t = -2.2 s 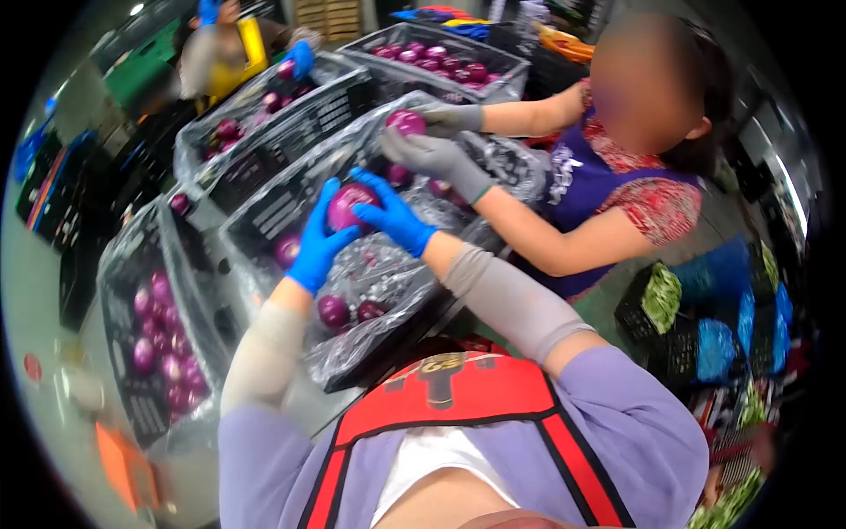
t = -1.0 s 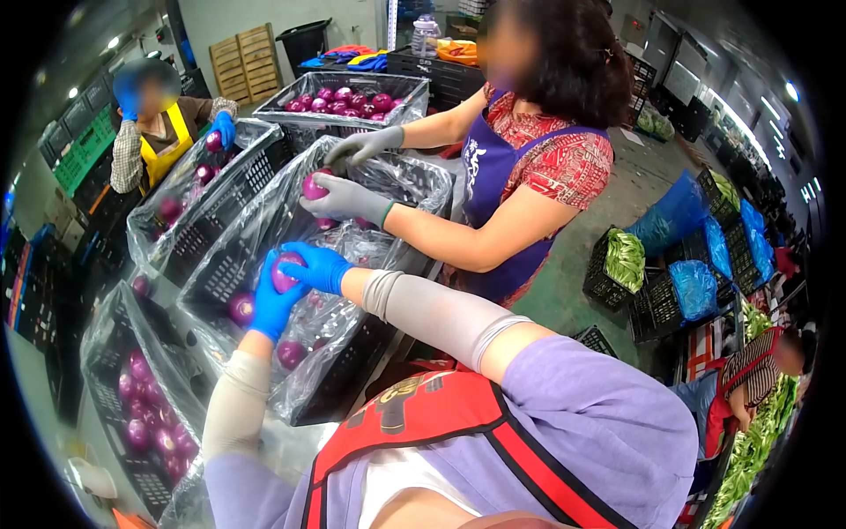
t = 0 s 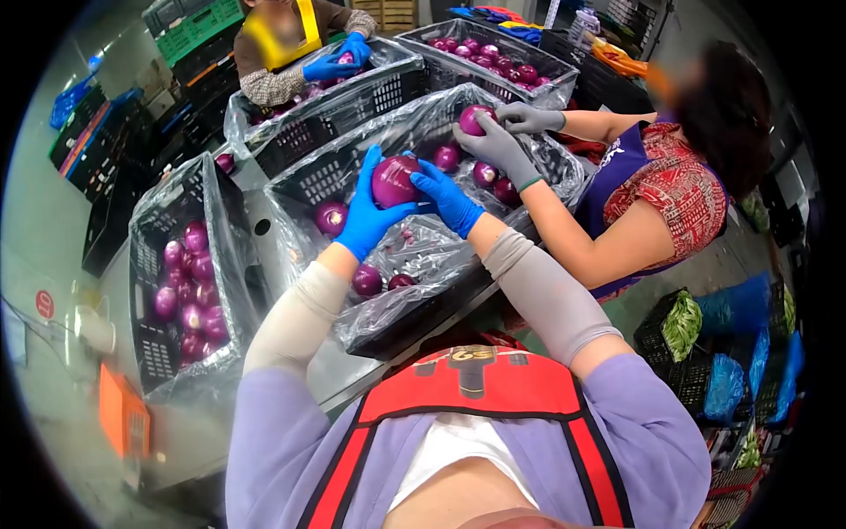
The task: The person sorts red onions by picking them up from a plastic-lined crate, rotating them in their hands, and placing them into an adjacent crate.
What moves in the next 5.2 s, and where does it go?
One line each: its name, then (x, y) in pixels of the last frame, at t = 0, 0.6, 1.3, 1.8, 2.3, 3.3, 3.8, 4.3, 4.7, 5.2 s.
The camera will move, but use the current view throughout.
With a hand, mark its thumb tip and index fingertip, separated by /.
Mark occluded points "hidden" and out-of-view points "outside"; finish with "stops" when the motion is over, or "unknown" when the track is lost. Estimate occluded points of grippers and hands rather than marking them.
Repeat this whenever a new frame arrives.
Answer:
large red onion: (397, 183) (400, 177) (402, 175) (415, 172) (409, 172) (410, 169) (400, 177) (421, 164) (414, 168) (404, 176)
left hand: (413, 208)/(374, 151) (404, 197)/(376, 146) (408, 201)/(381, 150) (402, 192)/(386, 149) (401, 191)/(385, 151) (415, 203)/(382, 145) (410, 203)/(379, 156) (410, 195)/(389, 153) (401, 189)/(384, 150) (383, 177)/(382, 161)
right hand: (412, 175)/(407, 157) (412, 187)/(413, 146) (420, 187)/(415, 143) (445, 154)/(426, 142) (429, 164)/(423, 143) (438, 152)/(409, 155) (423, 157)/(396, 170) (451, 143)/(413, 154) (441, 147)/(404, 158) (425, 154)/(398, 166)

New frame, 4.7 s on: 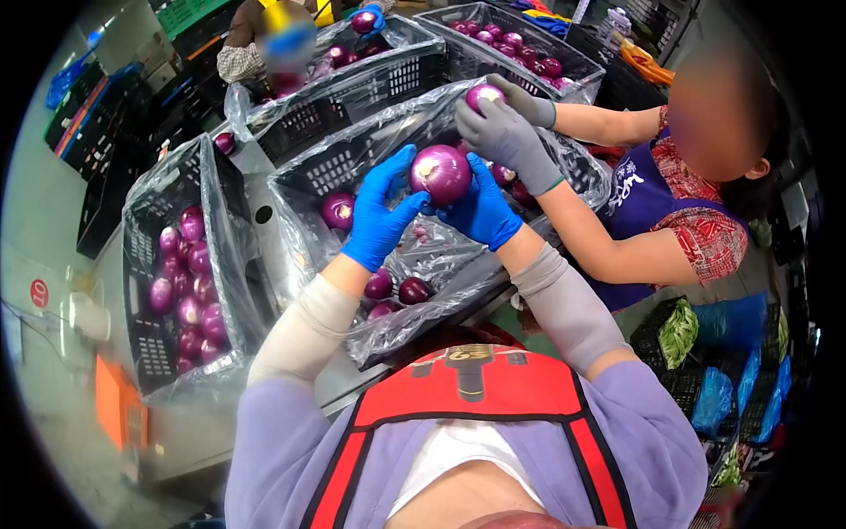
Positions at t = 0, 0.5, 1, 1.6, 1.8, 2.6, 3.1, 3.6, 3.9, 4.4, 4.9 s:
large red onion: (440, 175) (429, 183) (429, 184) (429, 179) (430, 178) (447, 173) (434, 175) (428, 183) (431, 190) (422, 190) (404, 191)
left hand: (426, 198)/(409, 153) (407, 184)/(407, 166) (412, 202)/(411, 186) (406, 189)/(411, 171) (406, 189)/(410, 173) (404, 184)/(394, 156) (412, 190)/(406, 169) (400, 200)/(404, 186) (387, 183)/(390, 166) (413, 181)/(412, 152) (366, 157)/(417, 166)
right hand: (471, 152)/(429, 159) (454, 159)/(420, 168) (456, 160)/(423, 170) (451, 164)/(440, 155) (447, 167)/(440, 153) (483, 148)/(439, 151) (463, 155)/(433, 153) (455, 163)/(431, 166) (456, 160)/(419, 178) (449, 163)/(417, 173) (418, 215)/(434, 143)

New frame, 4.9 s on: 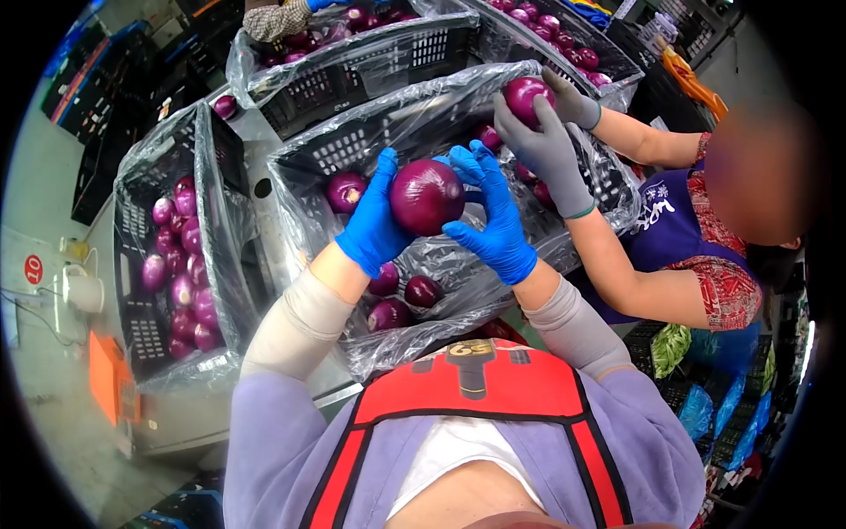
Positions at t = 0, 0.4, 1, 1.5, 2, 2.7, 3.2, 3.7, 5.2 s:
large red onion: (427, 197) (411, 186) (433, 198) (435, 203) (433, 200) (429, 195) (436, 201) (476, 92) hidden
left hand: (385, 150)/(443, 164) (364, 148)/(409, 143) (405, 151)/(426, 147) (436, 181)/(448, 170) (424, 178)/(430, 158) (368, 151)/(429, 148) (428, 183)/(453, 166) (423, 185)/(428, 165) (346, 181)/(322, 158)
right hand: (443, 232)/(470, 147) (460, 204)/(457, 160) (430, 231)/(447, 165) (430, 234)/(445, 177) (431, 237)/(449, 166) (443, 239)/(460, 153) (428, 246)/(444, 163) (472, 136)/(499, 81) (548, 24)/(556, 14)

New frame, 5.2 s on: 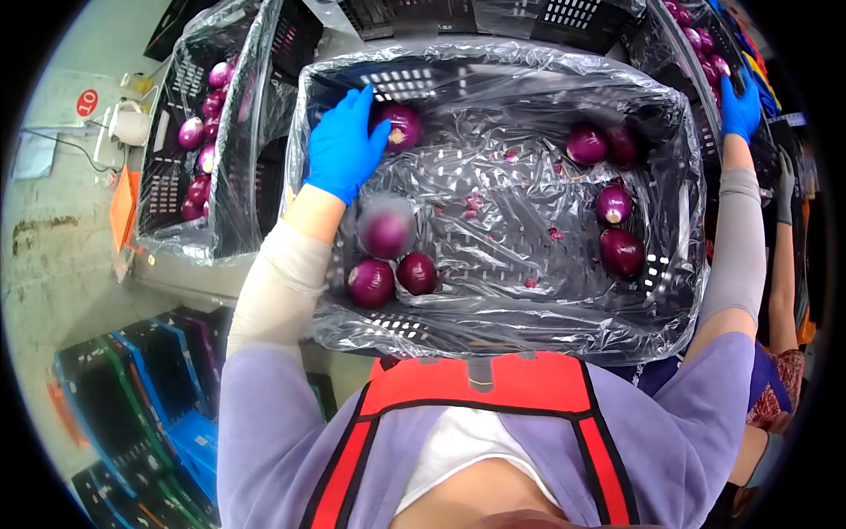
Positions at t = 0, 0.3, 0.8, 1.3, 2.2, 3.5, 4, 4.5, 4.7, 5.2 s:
large red onion: (397, 128) (397, 128) (405, 132) (421, 139) (406, 114) (444, 141) (454, 141) (448, 142) (450, 136) (409, 124)
left hand: (385, 123)/(367, 87) (364, 86)/(336, 58) (367, 100)/(346, 64) (366, 148)/(394, 103) (337, 93)/(402, 95) (422, 206)/(387, 76) (387, 131)/(413, 89) (387, 128)/(423, 100) (377, 112)/(410, 84) (336, 89)/(426, 108)
right hand: (723, 71)/(736, 67) (481, 108)/(468, 68) (388, 142)/(418, 108) (378, 177)/(423, 89) (389, 177)/(445, 103) (492, 129)/(430, 114) (499, 126)/(449, 112) (488, 131)/(449, 117) (485, 131)/(451, 105) (372, 219)/(431, 100)

